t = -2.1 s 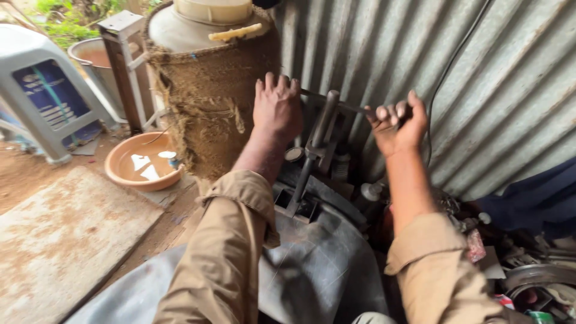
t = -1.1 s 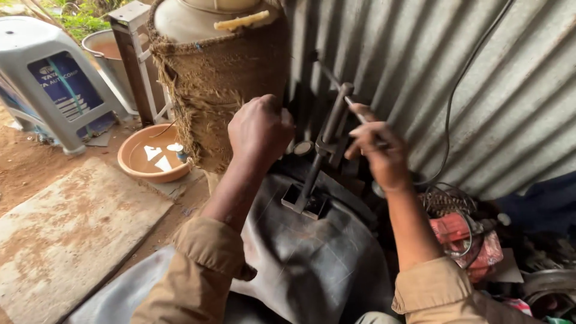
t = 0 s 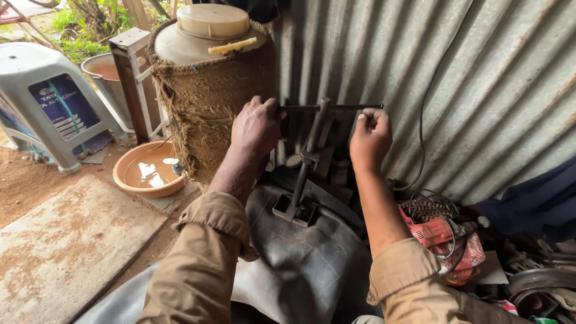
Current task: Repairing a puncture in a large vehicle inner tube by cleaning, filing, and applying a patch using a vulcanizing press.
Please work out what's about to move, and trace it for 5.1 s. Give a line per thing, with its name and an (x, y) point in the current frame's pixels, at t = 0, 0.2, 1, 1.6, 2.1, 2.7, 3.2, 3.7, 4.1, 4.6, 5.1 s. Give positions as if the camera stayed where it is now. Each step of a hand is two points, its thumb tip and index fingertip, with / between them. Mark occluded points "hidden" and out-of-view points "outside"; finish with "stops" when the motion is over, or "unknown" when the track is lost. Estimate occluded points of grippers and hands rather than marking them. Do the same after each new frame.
metal T-handle press screw: (324, 107) (321, 107) (339, 104) (331, 102) (321, 107) (335, 101) (327, 111) (333, 105) (337, 101) stops
left hand: (285, 112)/(274, 111) (295, 125)/(282, 115) (299, 111)/(312, 73) (368, 182)/(351, 178) (264, 257)/(259, 252) (290, 256)/(287, 239) (303, 272)/(298, 240) (306, 277)/(298, 240) stops
right hand: (361, 115)/(363, 114) (334, 102)/(336, 93) (431, 102)/(399, 132) (371, 119)/(360, 115) (342, 96)/(377, 123) (341, 81)/(366, 114) (307, 84)/(341, 119) unknown

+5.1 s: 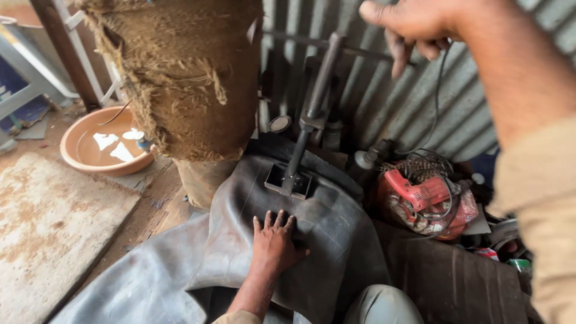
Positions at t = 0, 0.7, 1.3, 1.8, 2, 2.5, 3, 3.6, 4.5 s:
metal T-handle press screw: (336, 44) (335, 42) (356, 52) stops
large grey rubber inner tube: (239, 252) (239, 252) (239, 252) (244, 254) (238, 254) (230, 272) (234, 275) (278, 290) (277, 282)
rectangular open metal box: (289, 182) (289, 182) (289, 182) (289, 182) (298, 189) (300, 219) (314, 229) (319, 226) (318, 221)
small flat metal bar: (287, 184) (287, 184) (287, 184) (287, 184) (297, 189) (300, 219) (315, 221) (318, 217) (318, 212)
left hand: (307, 254)/(293, 215) (308, 254)/(293, 216) (309, 254)/(295, 215) (314, 251)/(296, 219) (316, 256)/(295, 229) (306, 251)/(281, 239) (323, 243)/(275, 201) (316, 245)/(282, 213) (314, 240)/(280, 208)
right hand: (360, 14)/(392, 61) (344, 4)/(361, 45) (319, 182)/(325, 189) (322, 195)/(341, 174) (321, 205)/(337, 187) (319, 235)/(335, 223) (320, 234)/(340, 222) (318, 239)/(341, 217) (316, 235)/(335, 216)

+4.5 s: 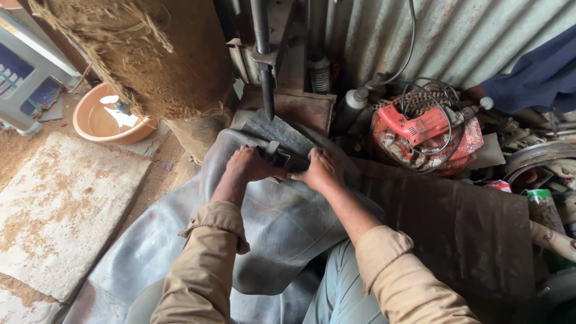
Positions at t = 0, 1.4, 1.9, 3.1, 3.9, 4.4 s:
large grey rubber inner tube: (259, 225) (250, 222) (242, 228) (204, 227) (195, 233) (200, 228)
rectangular open metal box: (275, 157) (274, 155) (265, 165) (267, 159) stops
small flat metal bar: (272, 148) (262, 145) (250, 157) (259, 162) (250, 164) (253, 167)
left hand: (286, 181)/(253, 155) (284, 180)/(252, 149) (249, 182)/(228, 160) (258, 188)/(229, 162) (251, 178)/(250, 173) (258, 175)/(259, 177)
right hand: (292, 177)/(311, 156) (287, 172)/(304, 152) (298, 166)/(300, 151) (292, 167)/(292, 141) (268, 188)/(280, 135) (265, 184)/(267, 160)

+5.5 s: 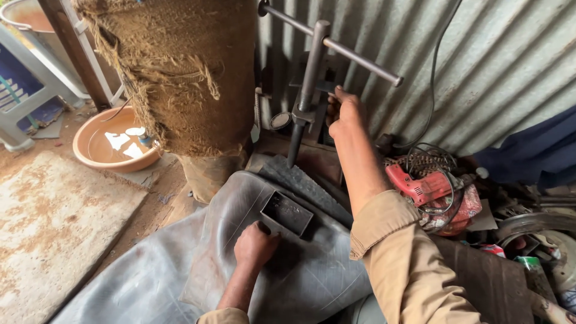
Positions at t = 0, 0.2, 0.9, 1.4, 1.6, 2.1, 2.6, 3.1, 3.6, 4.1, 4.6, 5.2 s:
large grey rubber inner tube: (216, 265) (212, 267) (217, 277) stops
rectangular open metal box: (287, 214) (287, 214) (288, 219) (284, 204) (287, 204) (282, 200) (280, 207) (279, 204) (277, 202) (276, 194) (280, 177) (334, 200)
left hand: (280, 235)/(265, 232) (280, 237)/(262, 228) (303, 240)/(261, 205) (297, 228)/(262, 204) (296, 228)/(272, 208) (288, 220)/(267, 204) (290, 226)/(250, 208) (314, 247)/(288, 218) (320, 246)/(288, 215) (319, 245)/(288, 215) (319, 246)/(288, 216) (284, 237)/(267, 209)
right hand: (339, 86)/(336, 94) (353, 102)/(345, 110) (317, 240)/(315, 232) (303, 243)/(295, 223) (303, 246)/(292, 220) (304, 241)/(291, 215) (292, 230)/(302, 191) (288, 222)/(300, 183) (276, 210)/(292, 179) (276, 206)/(292, 175) (284, 194)/(303, 161) (337, 212)/(357, 191)

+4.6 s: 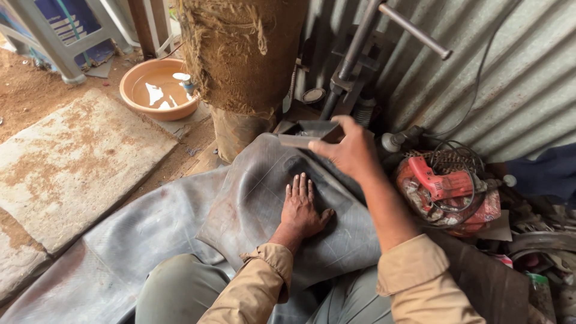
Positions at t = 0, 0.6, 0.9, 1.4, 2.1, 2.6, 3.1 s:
large grey rubber inner tube: (239, 221) (239, 221) (239, 221) (239, 221) (239, 221) (275, 223) (222, 293)
rectangular open metal box: (309, 136) (355, 171) (411, 109) (374, 39) (371, 44) stops
black rubber mat: (315, 128) (315, 128) (315, 128) (315, 128) (315, 128) (323, 155) (307, 191)
left hand: (332, 212)/(307, 180) (300, 198)/(288, 169) (300, 199)/(276, 163) (304, 200)/(276, 164) (298, 195)/(275, 162) (304, 163)/(297, 157) (258, 265)/(236, 256)
right hand: (312, 150)/(334, 125) (356, 180)/(379, 166) (404, 120)/(436, 110) (378, 54)/(395, 33) (351, 159)/(351, 157) (340, 181)/(337, 168) (339, 184)/(349, 173)

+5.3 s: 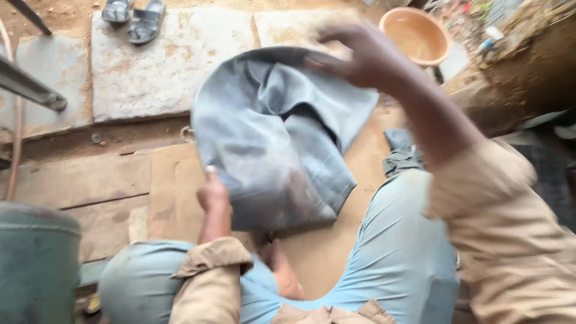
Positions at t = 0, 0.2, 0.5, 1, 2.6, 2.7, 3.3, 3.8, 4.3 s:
large grey rubber inner tube: (279, 140) (280, 139) (283, 127) (294, 114) (294, 105) (290, 117) (248, 145) (262, 140) (284, 140)
left hand: (217, 164)/(227, 186) (216, 178)/(221, 189) (231, 155)/(249, 161) (280, 132)/(294, 134) (239, 59)/(234, 56) (237, 78)/(234, 69) (165, 194)/(172, 177) (192, 203)/(197, 187) (252, 222)/(260, 223)
right hand: (333, 78)/(340, 53) (432, 122)/(432, 122) (468, 200)/(466, 197) (492, 245)/(495, 239) unknown

